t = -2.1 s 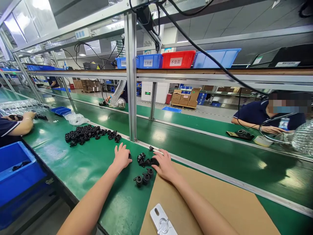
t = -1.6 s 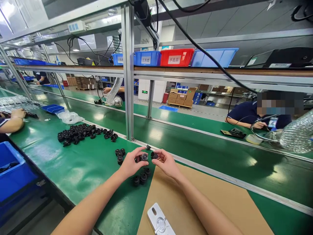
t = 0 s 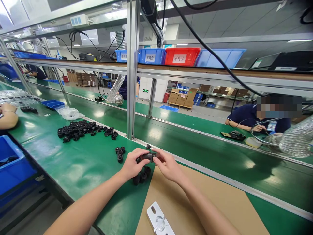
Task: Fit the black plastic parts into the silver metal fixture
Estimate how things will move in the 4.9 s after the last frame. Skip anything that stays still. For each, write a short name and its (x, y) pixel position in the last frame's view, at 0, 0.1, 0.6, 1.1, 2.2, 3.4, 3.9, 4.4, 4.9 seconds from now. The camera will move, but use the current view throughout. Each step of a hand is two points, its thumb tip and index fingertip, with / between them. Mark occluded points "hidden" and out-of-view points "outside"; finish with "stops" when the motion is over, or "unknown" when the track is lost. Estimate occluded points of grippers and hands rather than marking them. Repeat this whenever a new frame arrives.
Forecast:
black cylindrical plastic housing: (147, 157) (146, 157) (148, 159) (147, 159) (147, 172) stops
black plastic cap: (153, 156) (151, 156) (155, 158) (153, 159) (147, 170) stops
black cylindrical plastic housing: hidden hidden hidden hidden (133, 150) (146, 157) (145, 158) stops
black plastic cap: hidden hidden hidden hidden (158, 157) (152, 156) (151, 158) (153, 156) (154, 159)
left hand: (148, 160)/(150, 153) (148, 160)/(150, 152) (149, 163)/(152, 153) (149, 162)/(152, 152) (139, 152)/(138, 149) (150, 160)/(153, 151) stops
right hand: (155, 158)/(151, 152) (157, 163)/(149, 155) (153, 164)/(152, 160) (153, 161)/(150, 157) (155, 159)/(157, 155) (153, 160)/(151, 147) (155, 160)/(149, 156) stops

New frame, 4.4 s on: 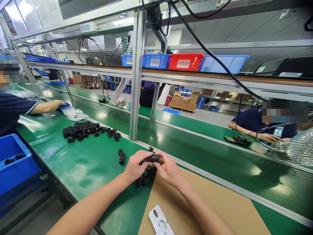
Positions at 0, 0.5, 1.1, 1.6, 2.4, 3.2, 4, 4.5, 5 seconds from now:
black cylindrical plastic housing: (150, 159) (150, 161) (153, 162) (154, 170) stops
black plastic cap: (156, 159) (157, 162) (160, 164) (155, 168) (154, 170) stops
black cylindrical plastic housing: hidden hidden hidden hidden (131, 150) (147, 155) stops
left hand: (151, 162)/(154, 155) (152, 163)/(155, 154) (153, 165)/(155, 155) (129, 150)/(124, 143) (134, 153)/(133, 150) (150, 158)/(151, 152) stops
right hand: (155, 163)/(153, 157) (157, 165)/(153, 158) (162, 154)/(159, 168) (159, 162)/(156, 161) (154, 149)/(155, 148) (154, 155)/(154, 151) (153, 157)/(152, 154) (158, 157)/(152, 149) (153, 154)/(153, 154)

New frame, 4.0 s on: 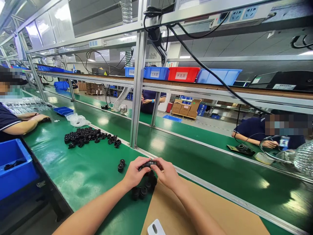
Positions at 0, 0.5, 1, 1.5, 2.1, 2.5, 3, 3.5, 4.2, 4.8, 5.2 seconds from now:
black cylindrical plastic housing: (147, 164) (147, 162) (147, 164) (156, 174) (155, 174) (155, 174) hidden hidden hidden hidden hidden
black plastic cap: (154, 163) (153, 162) (154, 162) (157, 172) (155, 173) (155, 173) hidden hidden hidden hidden hidden
black cylindrical plastic housing: hidden hidden hidden hidden (128, 159) (140, 158) (144, 160) stops
black plastic cap: hidden hidden hidden hidden (140, 163) (150, 161) stops
left hand: (149, 167)/(152, 160) (148, 166)/(150, 158) (148, 167)/(151, 159) (129, 168)/(125, 157) (129, 163)/(128, 159) (143, 162)/(143, 155) (146, 164)/(146, 156) (145, 163)/(145, 157) (146, 164)/(147, 155) stops
right hand: (153, 166)/(151, 162) (158, 166)/(152, 157) (153, 162)/(153, 162) (155, 166)/(159, 172) (142, 167)/(137, 164) (151, 162)/(148, 153) (151, 163)/(147, 156) (149, 162)/(146, 157) (151, 162)/(146, 157) (149, 163)/(148, 157) (147, 162)/(144, 158)

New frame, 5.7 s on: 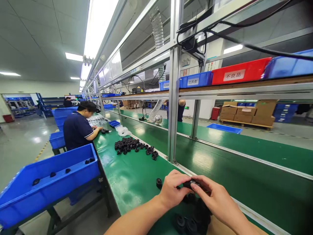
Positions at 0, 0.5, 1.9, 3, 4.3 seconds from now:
black cylindrical plastic housing: (189, 184) (187, 187) (191, 183) (202, 189) hidden
black plastic cap: (195, 185) (193, 187) (198, 185) (202, 186) hidden
black cylindrical plastic housing: (159, 183) (159, 183) (159, 183) hidden (185, 177)
left hand: (197, 191)/(194, 181) (198, 193)/(194, 181) (193, 189)/(193, 179) (171, 194)/(173, 175) (187, 184)/(189, 173)
right hand: (192, 185)/(189, 180) (193, 184)/(191, 183) (199, 180)/(197, 186) (199, 185)/(200, 186) (195, 188)/(190, 178)

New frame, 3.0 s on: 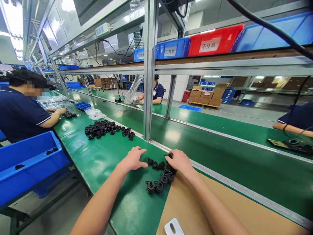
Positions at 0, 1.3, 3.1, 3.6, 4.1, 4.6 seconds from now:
black cylindrical plastic housing: hidden (156, 152) hidden (159, 156) (161, 157) (158, 156)
left hand: (145, 167)/(147, 151) (158, 156)/(160, 147) unknown
right hand: (168, 155)/(168, 156) (164, 159)/(161, 151) unknown

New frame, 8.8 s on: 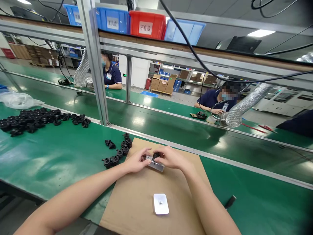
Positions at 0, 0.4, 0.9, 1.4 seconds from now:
black plastic cap: (157, 155) (156, 156) (150, 156) (150, 159)
rounded silver metal block: (161, 204) (161, 204) (158, 205) (160, 159)
left hand: (151, 162)/(152, 149) (151, 162)/(152, 150) (145, 164)/(147, 147) (145, 167)/(149, 148)
right hand: (157, 159)/(153, 158) (156, 161)/(152, 160) (165, 224)/(161, 203) (162, 168)/(154, 157)

